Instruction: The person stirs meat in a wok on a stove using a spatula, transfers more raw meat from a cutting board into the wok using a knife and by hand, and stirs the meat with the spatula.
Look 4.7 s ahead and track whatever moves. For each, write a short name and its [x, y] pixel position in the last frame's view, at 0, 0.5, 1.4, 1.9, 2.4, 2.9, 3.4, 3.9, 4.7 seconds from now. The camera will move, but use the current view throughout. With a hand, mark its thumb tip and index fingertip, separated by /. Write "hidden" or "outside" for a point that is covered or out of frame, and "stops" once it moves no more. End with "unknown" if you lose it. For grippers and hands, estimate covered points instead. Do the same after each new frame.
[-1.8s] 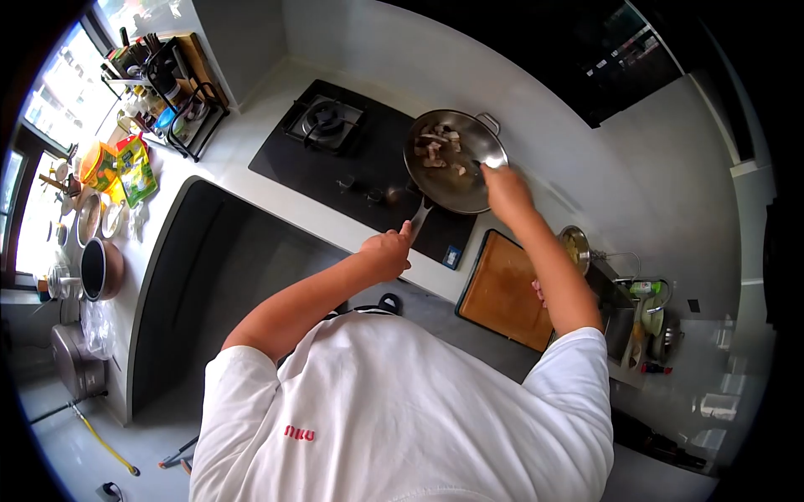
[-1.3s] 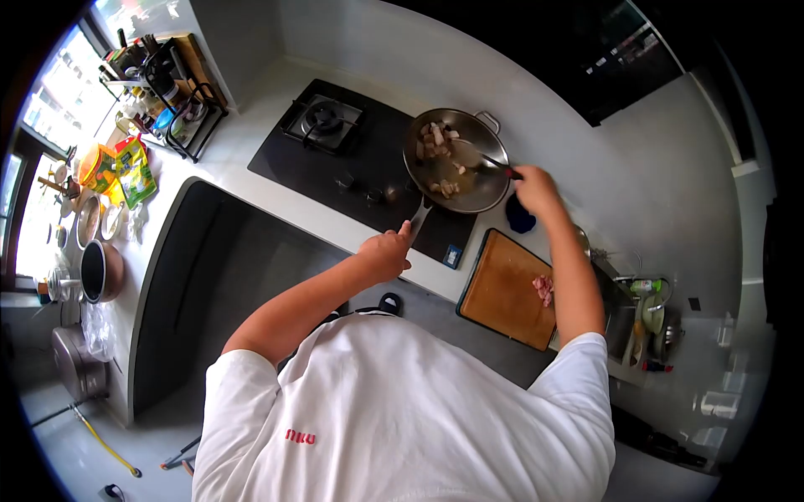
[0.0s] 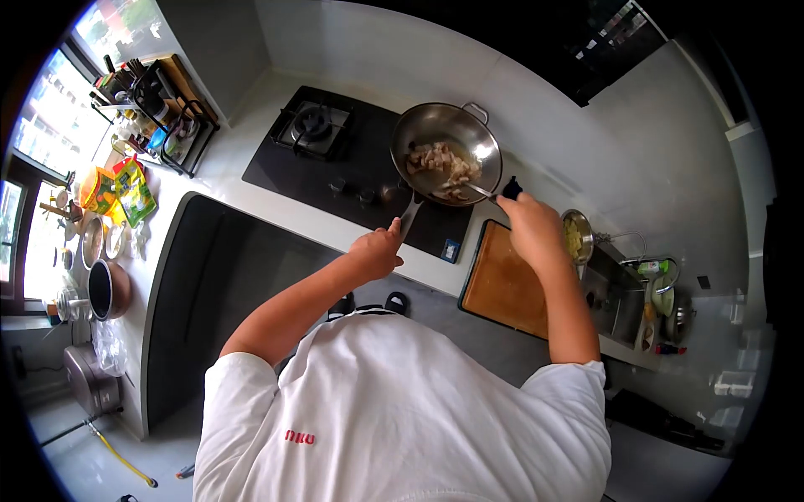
metal spatula with black and red handle: [480, 191] [458, 193] [513, 164] [485, 156] [469, 171] [479, 146] [470, 163] [465, 179] [463, 178]
browned meat pieces: [443, 166] [444, 162] [437, 147] [414, 148] [426, 135] [433, 143] [432, 147] [436, 167] [443, 164]
right hand: [518, 216]/[504, 201] [497, 214]/[483, 198] [544, 154]/[543, 160] [523, 152]/[523, 153] [488, 175]/[486, 180] [496, 170]/[493, 159] [497, 200]/[495, 174] [495, 221]/[485, 192] [484, 211]/[472, 189]

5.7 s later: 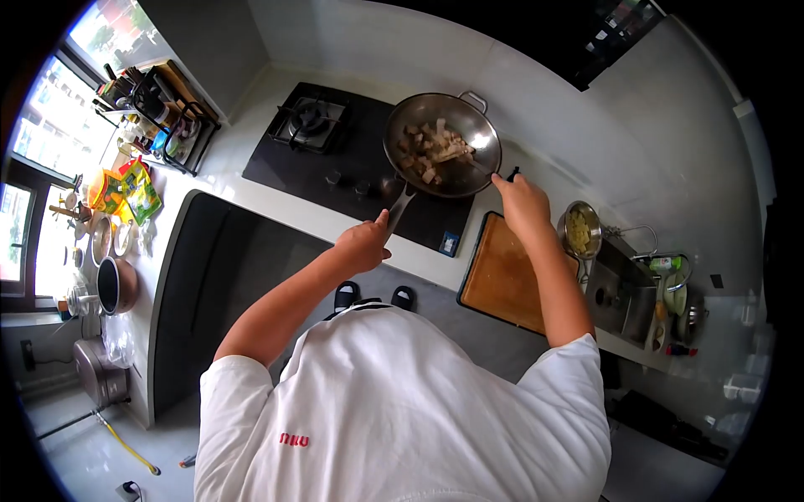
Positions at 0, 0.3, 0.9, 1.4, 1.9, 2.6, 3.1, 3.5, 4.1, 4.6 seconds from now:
metal spatula with black and red handle: [476, 163] [483, 154] [458, 119] [441, 152] [463, 160] [455, 134] [452, 140] [482, 121] [460, 168] [460, 174]
browned meat pieces: [432, 149] [427, 146] [416, 149] [422, 155] [423, 140] [415, 146] [420, 153] [432, 141] [428, 155] [432, 155]
right hand: [513, 194]/[503, 184] [523, 177]/[511, 168] [490, 129]/[484, 120] [466, 168]/[463, 165] [489, 176]/[481, 167] [484, 137]/[483, 135] [477, 145]/[482, 145] [501, 127]/[504, 125] [493, 201]/[481, 181] [492, 210]/[483, 194]

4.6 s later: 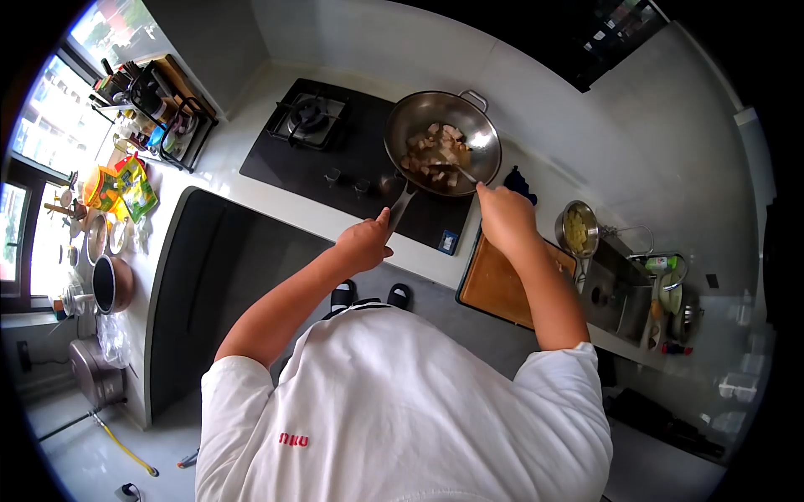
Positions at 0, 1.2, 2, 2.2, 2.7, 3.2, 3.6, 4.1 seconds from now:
metal spatula with black and red handle: [464, 173] [487, 168] [470, 135] [480, 140] [465, 162] [479, 118] [456, 158] [476, 173]
browned meat pieces: [436, 153] [439, 146] [425, 138] [416, 144] [418, 124] [426, 134] [435, 150] [452, 145]
right hand: [494, 209]/[485, 193] [530, 179]/[513, 170] [501, 136]/[503, 138] [519, 137]/[521, 139] [478, 160]/[477, 166] [496, 141]/[492, 131] [479, 188]/[473, 171] [492, 208]/[492, 193]

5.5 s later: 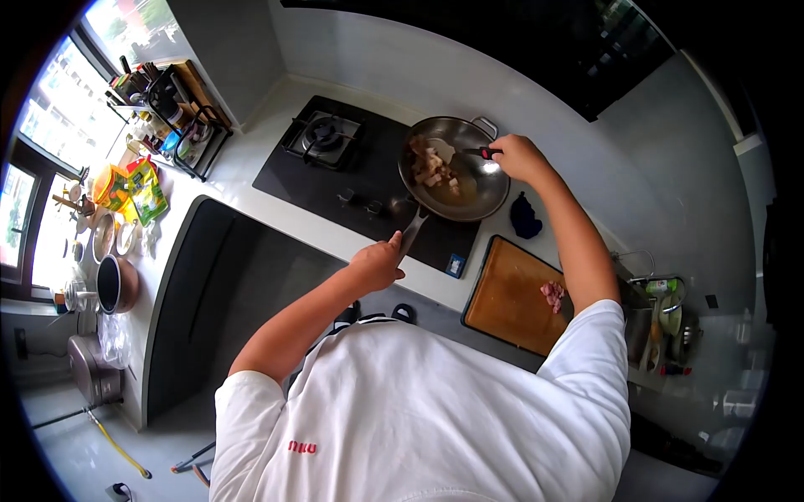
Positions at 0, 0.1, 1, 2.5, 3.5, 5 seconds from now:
metal spatula with black and red handle: [467, 151] [465, 154] [470, 176] [494, 181] [468, 186] [468, 192]
browned meat pieces: [431, 166] [432, 175] [442, 183] [449, 170] [450, 175] [453, 181]
right hand: [496, 156]/[492, 149] [495, 159]/[490, 151] [514, 200]/[498, 187] [512, 216]/[504, 193] [497, 220]/[488, 200] [497, 230]/[488, 212]

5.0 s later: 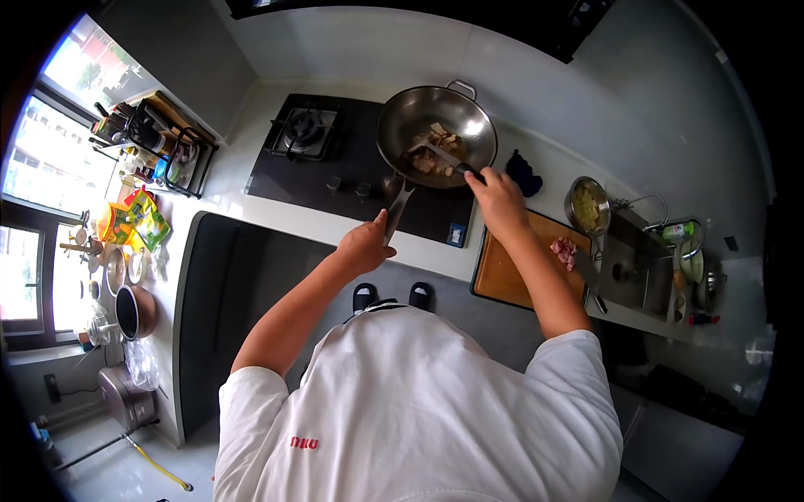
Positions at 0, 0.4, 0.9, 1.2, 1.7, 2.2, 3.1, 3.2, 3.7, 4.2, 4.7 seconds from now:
metal spatula with black and red handle: [447, 157] [466, 161] [477, 174] [473, 168] [463, 166] [445, 178] stops
pile of raw pink meat pieces: [564, 252] [564, 252] [564, 252] [564, 252] [564, 252] [564, 252] [564, 252] [564, 252] [565, 254] [557, 248] [508, 178]
cleaver with black handle: [587, 271] [587, 271] [587, 271] [587, 271] [587, 271] [587, 271] [582, 267] [586, 269] [576, 274] [566, 263] [534, 196]
left hand: [392, 254]/[380, 209] [392, 255]/[381, 209] [394, 254]/[380, 210] [391, 253]/[378, 211] [392, 254]/[380, 210] [392, 254]/[378, 211] [539, 271]/[540, 241] [552, 266]/[553, 237] [565, 267]/[569, 239] [569, 263]/[567, 238] [523, 190]/[513, 166]
right hand: [482, 190]/[470, 173] [492, 206]/[484, 185] [506, 220]/[499, 196] [493, 215]/[488, 187] [478, 220]/[476, 196] [449, 230]/[450, 203] [592, 293]/[597, 278] [594, 296]/[598, 285] [572, 289]/[569, 294] [564, 279]/[562, 283] [543, 218]/[541, 225]

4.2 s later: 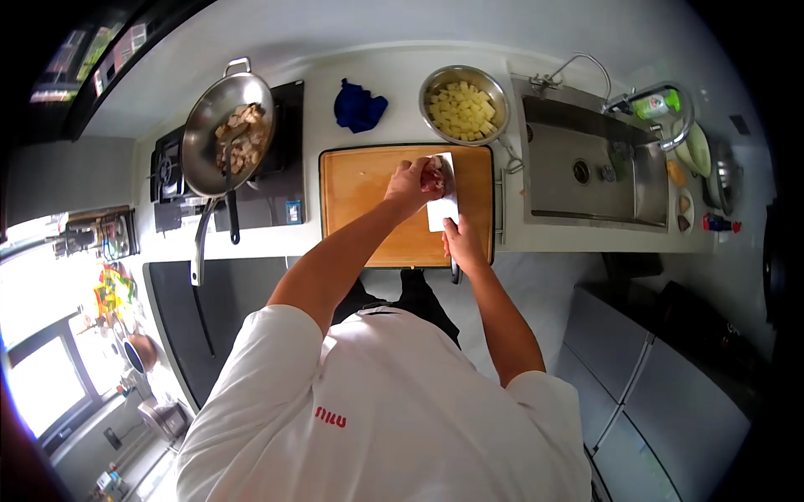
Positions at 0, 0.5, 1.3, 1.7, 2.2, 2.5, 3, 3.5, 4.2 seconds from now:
metal spatula with black and red handle: [230, 186] [230, 186] [230, 186] [230, 186] [230, 186] [221, 170] [223, 147] [218, 149] [180, 178]
browned meat pieces: [240, 138] [240, 138] [240, 138] [240, 138] [240, 138] [238, 141] [237, 145] [226, 135] [211, 156]
pile of raw pink meat pieces: [433, 177] [295, 137] [252, 130] [252, 130] [252, 130] [247, 132] [236, 120] [234, 121] [216, 157]
cleaver with black handle: [442, 197] [297, 156] [307, 149] [418, 188] [408, 200] stops
left hand: [438, 197]/[431, 163] [289, 153]/[269, 133] [196, 171]/[198, 170] [223, 204]/[228, 197] [194, 237]/[185, 223] [202, 252]/[186, 225] [212, 262]/[195, 235] [210, 262]/[192, 237] [209, 270]/[189, 240]
right hand: [443, 220]/[445, 225] [317, 178]/[324, 184] [338, 179]/[340, 171] [443, 220]/[441, 198] [236, 246]/[240, 211] [228, 210]/[231, 182] [235, 173]/[232, 151] [225, 162]/[228, 145] [183, 208]/[184, 190]

